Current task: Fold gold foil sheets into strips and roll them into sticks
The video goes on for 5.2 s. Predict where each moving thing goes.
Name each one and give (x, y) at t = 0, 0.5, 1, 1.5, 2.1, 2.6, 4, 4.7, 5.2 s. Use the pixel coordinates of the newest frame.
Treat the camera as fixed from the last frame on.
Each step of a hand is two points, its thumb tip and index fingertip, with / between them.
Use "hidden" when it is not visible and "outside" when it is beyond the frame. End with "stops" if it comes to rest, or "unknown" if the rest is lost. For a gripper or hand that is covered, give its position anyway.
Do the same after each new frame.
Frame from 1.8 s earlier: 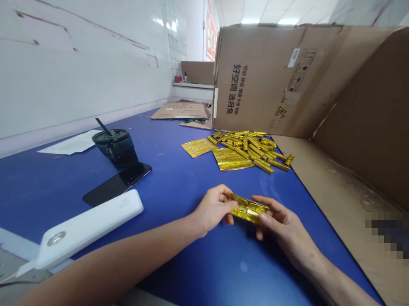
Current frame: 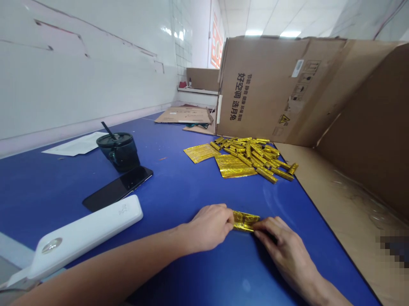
folded gold foil sheet: (243, 222) (243, 223) (243, 223) (240, 224) (244, 227) (245, 234) (259, 240) (256, 235) (255, 236)
left hand: (230, 222)/(231, 228) (232, 220)/(226, 223) (233, 219)/(227, 220) (232, 219)/(229, 215) (237, 242)/(232, 238) (241, 234)/(232, 222) (256, 228)/(258, 229) (252, 224)/(253, 223) (252, 221)/(250, 224)
right hand: (258, 230)/(253, 233) (259, 229)/(257, 234) (258, 229)/(257, 234) (245, 250)/(242, 245) (243, 265)/(241, 252) (230, 302)/(231, 266) (267, 223)/(267, 233) (265, 224)/(263, 238) (263, 226)/(259, 236)

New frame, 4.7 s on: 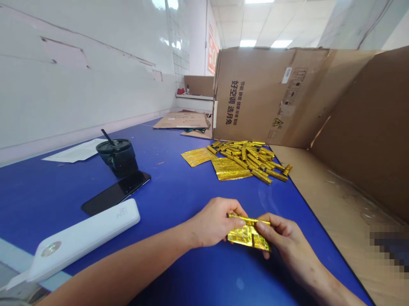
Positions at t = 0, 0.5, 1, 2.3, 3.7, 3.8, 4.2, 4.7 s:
folded gold foil sheet: (248, 234) (248, 235) (248, 236) (247, 241) (245, 228) (244, 228) (242, 225) (246, 224)
left hand: (244, 223)/(246, 223) (245, 221)/(243, 224) (246, 228)/(244, 229) (242, 226)/(244, 234) (236, 211)/(236, 217) (234, 212)/(234, 218) (233, 215)/(231, 213) (244, 237)/(245, 230)
right hand: (256, 223)/(255, 237) (254, 224)/(252, 235) (253, 225)/(251, 236) (252, 227)/(249, 240) (254, 219)/(252, 233) (254, 221)/(252, 231) (257, 222)/(255, 226) (257, 223)/(252, 226)

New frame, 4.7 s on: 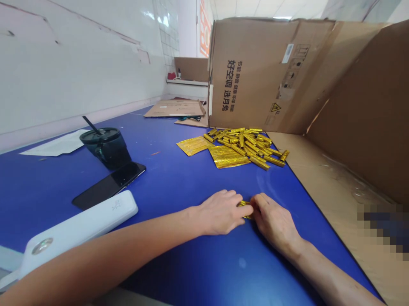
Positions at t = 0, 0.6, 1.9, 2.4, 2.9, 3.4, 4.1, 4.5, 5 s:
left hand: (245, 220)/(244, 214) (244, 214)/(244, 216) (237, 203)/(241, 201) (240, 215)/(245, 208) (241, 232)/(253, 224) (241, 234)/(252, 220) (242, 243)/(249, 223) (239, 249)/(246, 224) (237, 253)/(243, 225)
right hand: (256, 207)/(252, 210) (257, 219)/(254, 220) (258, 207)/(254, 210) (258, 206)/(256, 208) (258, 206)/(257, 207) (256, 220)/(245, 206) (257, 245)/(251, 207) (254, 249)/(246, 210) (256, 246)/(247, 210)

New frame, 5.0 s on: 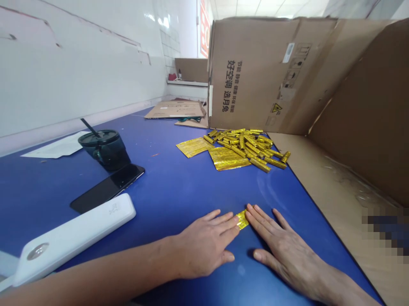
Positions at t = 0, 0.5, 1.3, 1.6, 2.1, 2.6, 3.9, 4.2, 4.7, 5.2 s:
left hand: (236, 259)/(243, 230) (236, 255)/(236, 233) (243, 290)/(242, 232) unknown
right hand: (255, 252)/(246, 214) (250, 263)/(242, 221) (254, 260)/(245, 221) (257, 261)/(248, 222) (256, 248)/(250, 216) (257, 246)/(244, 222) (263, 250)/(253, 217) (256, 262)/(245, 221) (259, 228)/(247, 225) (256, 216)/(255, 224)

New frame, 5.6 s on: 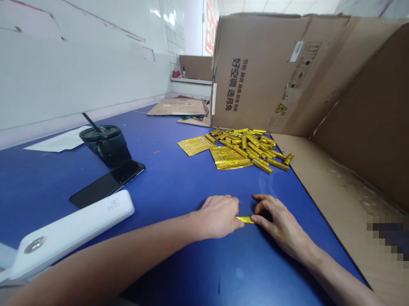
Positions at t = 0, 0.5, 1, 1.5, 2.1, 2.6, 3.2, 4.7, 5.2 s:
folded gold foil sheet: (245, 219) (250, 211) (254, 194) (249, 197) (259, 201) (260, 214) (260, 205) (263, 212) (264, 212)
left hand: (242, 221)/(237, 216) (245, 211)/(242, 206) (276, 205)/(265, 207) (266, 202)/(255, 202) (255, 186)/(258, 200) (256, 207)/(262, 204) (256, 198)/(254, 196) (259, 204)/(252, 214) (262, 212)/(260, 213)
right hand: (253, 214)/(257, 215) (256, 219)/(261, 224) (265, 209)/(268, 226) (265, 208)/(269, 229) (273, 209)/(278, 227) (266, 214)/(269, 227) (266, 214)/(271, 232) (265, 217)/(276, 235) (266, 217)/(277, 233)

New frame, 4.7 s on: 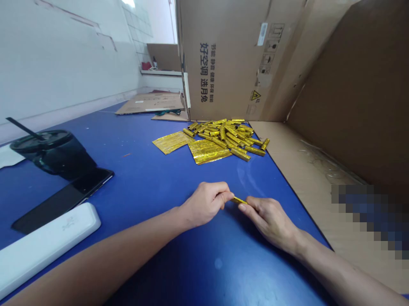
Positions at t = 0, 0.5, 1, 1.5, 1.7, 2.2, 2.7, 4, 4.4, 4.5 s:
folded gold foil sheet: (238, 201) (239, 201) (239, 202) (239, 203) (239, 202) (239, 211) (240, 203) (243, 196) (243, 197) (244, 200)
left hand: (233, 193)/(227, 205) (236, 201)/(236, 202) (234, 199)/(233, 208) (235, 199)/(231, 216) (235, 201)/(236, 209) (236, 207)/(230, 218) (231, 200)/(225, 210) (232, 187)/(228, 200) (232, 191)/(227, 202) (234, 195)/(228, 206)
right hand: (239, 205)/(251, 220) (241, 205)/(252, 218) (245, 201)/(254, 217) (245, 199)/(251, 213) (244, 198)/(253, 212) (242, 204)/(253, 219) (251, 191)/(261, 209) (254, 193)/(263, 210) (244, 200)/(252, 210) (244, 198)/(251, 215)

